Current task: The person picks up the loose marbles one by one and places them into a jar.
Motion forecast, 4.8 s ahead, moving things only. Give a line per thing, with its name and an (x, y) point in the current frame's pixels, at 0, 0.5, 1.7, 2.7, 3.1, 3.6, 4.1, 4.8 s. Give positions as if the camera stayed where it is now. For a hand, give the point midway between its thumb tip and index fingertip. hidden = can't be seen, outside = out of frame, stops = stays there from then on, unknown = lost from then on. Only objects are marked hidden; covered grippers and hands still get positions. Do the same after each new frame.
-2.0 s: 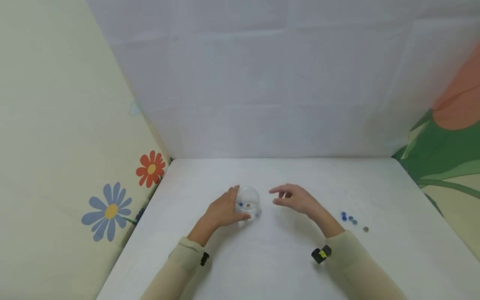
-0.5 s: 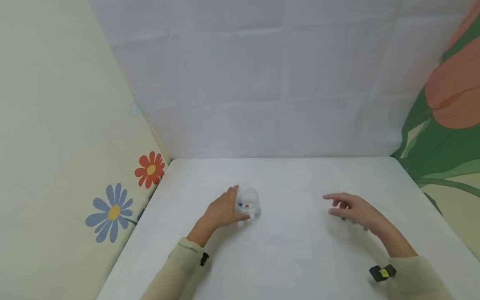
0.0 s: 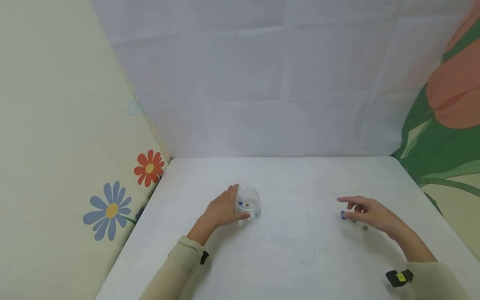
greenish-brown glass marble: (365, 227) (365, 227) (365, 227) (365, 227) (361, 222) (355, 216) (346, 213) (331, 208)
right hand: (332, 207) (344, 214) (356, 224) (355, 227) (352, 221) (345, 215) (336, 213) (321, 208)

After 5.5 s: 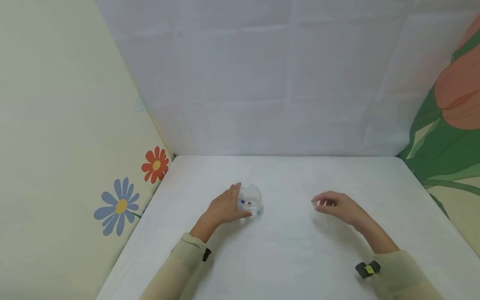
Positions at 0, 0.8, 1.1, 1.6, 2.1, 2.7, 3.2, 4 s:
greenish-brown glass marble: (314, 204) (294, 198) (285, 196) (275, 193) (262, 192) (253, 193) hidden hidden
right hand: (305, 204) (285, 199) (276, 196) (265, 193) (253, 193) (244, 194) (241, 194) (249, 191)

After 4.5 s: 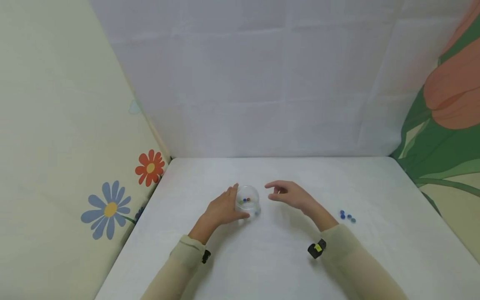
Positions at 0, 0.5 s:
right hand: (259, 192) (273, 191)

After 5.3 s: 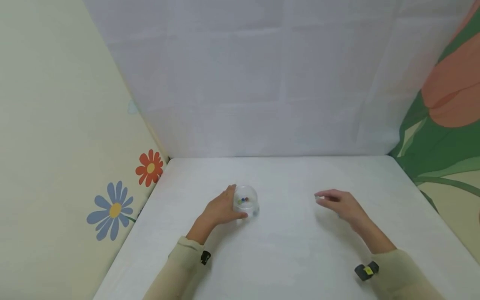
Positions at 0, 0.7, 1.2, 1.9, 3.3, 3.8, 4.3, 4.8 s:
teal glass marble: (317, 198) (294, 194) (282, 192) (264, 190) (246, 190) hidden hidden hidden
right hand: (308, 197) (285, 194) (273, 193) (255, 191) (237, 191) (238, 190) (258, 190) (275, 191)

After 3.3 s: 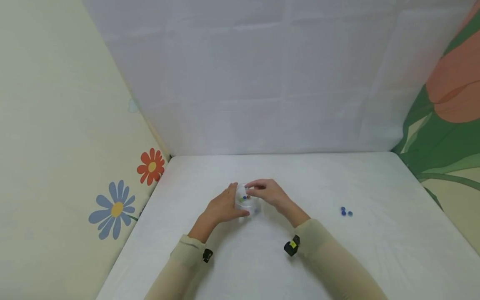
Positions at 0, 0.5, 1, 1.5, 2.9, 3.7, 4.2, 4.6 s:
right hand: (238, 190) (239, 189) (259, 189) (277, 190) (309, 190) (326, 194) (333, 199) (336, 206)

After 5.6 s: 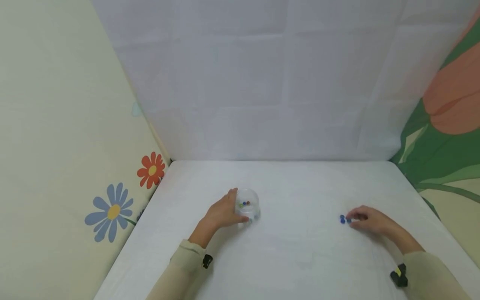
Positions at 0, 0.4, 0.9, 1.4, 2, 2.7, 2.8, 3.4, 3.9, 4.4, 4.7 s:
blue glass marble: (349, 220) (347, 215) (342, 205) (337, 201) (327, 199) (309, 195) (308, 195) (301, 195) (294, 194) (286, 193) (278, 192)
right hand: (340, 221) (339, 216) (333, 206) (327, 201) (317, 198) (301, 196) (300, 195) (292, 196) (286, 195) (277, 194) (269, 194)

